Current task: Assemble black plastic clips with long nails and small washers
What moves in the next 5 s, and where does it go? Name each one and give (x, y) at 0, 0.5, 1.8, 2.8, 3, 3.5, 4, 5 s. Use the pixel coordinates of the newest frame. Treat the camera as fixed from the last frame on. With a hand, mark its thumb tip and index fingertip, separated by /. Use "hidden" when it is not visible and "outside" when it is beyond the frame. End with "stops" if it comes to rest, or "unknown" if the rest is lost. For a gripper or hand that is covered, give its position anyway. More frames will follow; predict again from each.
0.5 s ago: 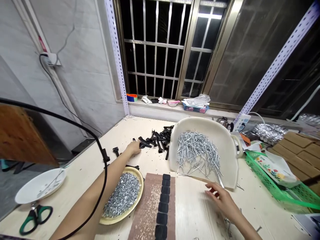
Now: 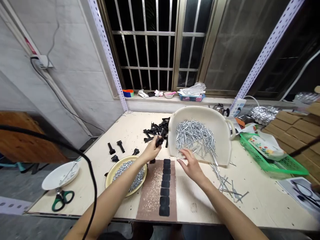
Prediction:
bunch of black plastic clips: (159, 141) (177, 179) (157, 182) (134, 181) (143, 180) (136, 186) (134, 188) (188, 195)
right hand: (180, 160)/(178, 152) (187, 183)/(179, 177) (168, 175)/(163, 167) (160, 152)/(159, 153) (159, 165)/(162, 166) (156, 150)/(155, 149) (162, 148)/(161, 143) (198, 211)/(193, 184)

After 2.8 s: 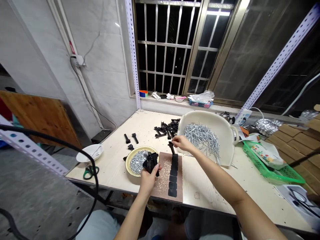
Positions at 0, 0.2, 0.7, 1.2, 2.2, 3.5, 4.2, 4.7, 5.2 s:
bunch of black plastic clips: (151, 163) (158, 163) (152, 166) (151, 167) (197, 178) (199, 178) (197, 175) (206, 182) (208, 183)
long metal nail: hidden hidden hidden hidden hidden (215, 178) (207, 171) (216, 175) (216, 175)
left hand: (159, 166)/(159, 165) (165, 165)/(165, 164) (161, 168)/(161, 170) (161, 169)/(160, 167) (202, 185)/(197, 176) (207, 184)/(201, 176) (206, 183)/(199, 176) (214, 189)/(207, 178) (215, 190)/(209, 179)
right hand: (172, 143)/(171, 145) (173, 151)/(175, 153) (168, 143)/(166, 142) (172, 143)/(171, 139) (204, 185)/(201, 166) (220, 181)/(218, 178) (235, 161)/(232, 161) (228, 173)/(225, 166) (232, 176)/(230, 177)

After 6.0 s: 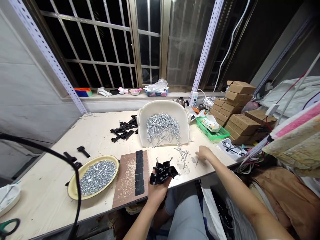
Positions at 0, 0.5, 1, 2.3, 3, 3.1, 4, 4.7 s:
bunch of black plastic clips: (163, 173) (167, 168) (166, 169) (168, 170) (154, 158) (156, 162) (155, 159) (161, 158)
long metal nail: hidden (178, 154) (170, 164) hidden hidden hidden hidden hidden
left hand: (171, 175)/(165, 167) (172, 172)/(168, 166) (173, 172)/(169, 165) (168, 175)/(167, 168) (165, 165)/(161, 160) (166, 164)/(162, 158) (166, 162)/(162, 154) (169, 159)/(166, 155)

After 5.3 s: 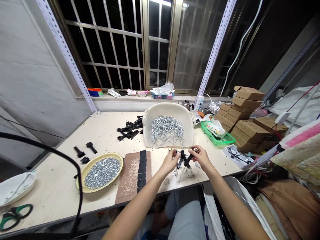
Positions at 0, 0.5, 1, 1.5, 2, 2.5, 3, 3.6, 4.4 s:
black plastic clip with nail: hidden (154, 184) (156, 176) (142, 174) (146, 173) (147, 174) (151, 155) (149, 164) (202, 192)
left hand: (181, 156)/(179, 155) (154, 183)/(154, 188) (98, 173)/(101, 174) (130, 171)/(128, 171) (132, 174)/(126, 169) (134, 176)/(129, 170) (132, 175)/(127, 168) (117, 175)/(115, 173) (108, 171)/(110, 172)
right hand: (189, 150)/(190, 148) (154, 191)/(150, 182) (153, 176)/(154, 177) (137, 174)/(139, 176) (139, 175)/(142, 177) (140, 177)/(142, 179) (150, 159)/(149, 160) (146, 165)/(147, 168) (200, 202)/(199, 203)

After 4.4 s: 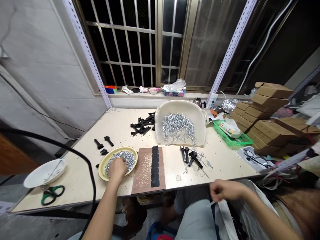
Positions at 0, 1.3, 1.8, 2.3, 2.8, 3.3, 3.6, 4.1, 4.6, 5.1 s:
black plastic clip with nail: (198, 163) (169, 172) (169, 173) (170, 174) (164, 155) (162, 172) (161, 171) (214, 179) hidden hidden
black plastic clip with nail: (192, 159) (192, 159) (192, 159) (192, 159) (192, 159) (192, 159) (192, 159) (192, 159) (192, 161) (177, 164)
left hand: (125, 163)/(125, 164) (155, 171)/(149, 163) (155, 174)/(148, 164) (156, 175)/(149, 165) (145, 172)/(141, 167) (135, 172)/(131, 169) (128, 168)/(125, 165) (124, 160)/(124, 164) (140, 160)/(137, 160) (161, 167)/(156, 161)
right hand: (214, 201)/(213, 202) (165, 172)/(167, 173) (166, 173)/(168, 175) (166, 175)/(166, 176) (161, 159)/(162, 160) (159, 166)/(161, 166) (159, 170)/(161, 169) (213, 186)/(210, 184) (192, 167)/(190, 168) (176, 166)/(174, 166)

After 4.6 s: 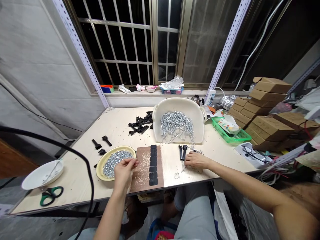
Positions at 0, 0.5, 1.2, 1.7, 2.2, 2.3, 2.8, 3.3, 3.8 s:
black plastic clip with nail: (189, 159) (173, 163) (167, 166) (165, 159) (159, 153) (160, 149) (159, 167) (188, 185) hidden
left hand: (137, 159)/(134, 159) (158, 166)/(153, 160) (155, 168)/(148, 159) (156, 168)/(147, 158) (142, 168)/(135, 162) (141, 168)/(135, 162) (128, 167)/(125, 165) (124, 163)/(124, 164) (126, 157)/(126, 158)
right hand: (190, 165)/(188, 166) (173, 164)/(171, 165) (165, 168)/(165, 169) (161, 158)/(163, 159) (157, 159)/(159, 160) (158, 155)/(159, 157) (156, 161)/(159, 161) (189, 196)/(189, 193) (187, 163)/(186, 164)

